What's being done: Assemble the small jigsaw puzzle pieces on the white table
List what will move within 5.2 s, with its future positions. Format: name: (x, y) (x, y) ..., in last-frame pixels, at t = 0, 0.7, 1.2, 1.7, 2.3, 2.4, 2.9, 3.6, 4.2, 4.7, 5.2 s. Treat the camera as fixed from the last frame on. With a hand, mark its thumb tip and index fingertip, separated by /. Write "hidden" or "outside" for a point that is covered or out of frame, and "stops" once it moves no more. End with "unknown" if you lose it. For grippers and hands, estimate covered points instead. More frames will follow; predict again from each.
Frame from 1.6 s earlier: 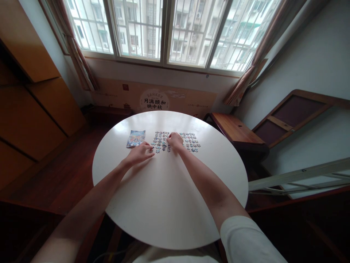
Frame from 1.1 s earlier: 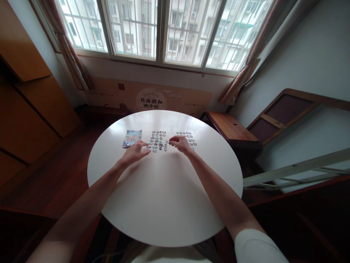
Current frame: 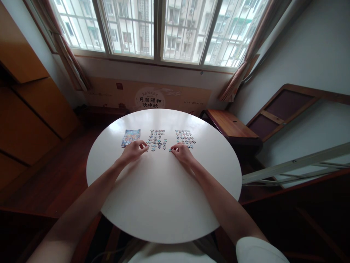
left hand: (148, 148)/(146, 149) (151, 156)/(142, 157) (149, 151)/(141, 154) (153, 157)/(143, 159) stops

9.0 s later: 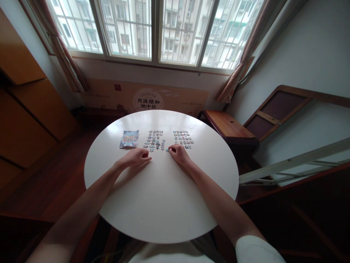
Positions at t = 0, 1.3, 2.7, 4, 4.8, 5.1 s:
left hand: (151, 159)/(142, 159) (151, 159)/(142, 159) (152, 158)/(143, 159) (151, 154)/(152, 152) (143, 146)/(141, 148) (143, 146)/(141, 147)
right hand: (171, 150)/(167, 150) (170, 151)/(166, 151) (169, 152)/(166, 148) (167, 154)/(166, 153) stops

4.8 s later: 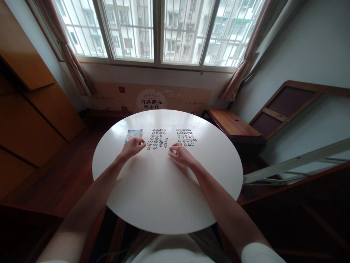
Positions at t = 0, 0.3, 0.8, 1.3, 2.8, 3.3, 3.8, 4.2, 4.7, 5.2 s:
left hand: (146, 145)/(145, 147) (146, 144)/(145, 146) (153, 153)/(144, 153) stops
right hand: (170, 153)/(170, 155) (170, 154)/(169, 153) (170, 154)/(169, 145) (169, 154)/(168, 150) stops

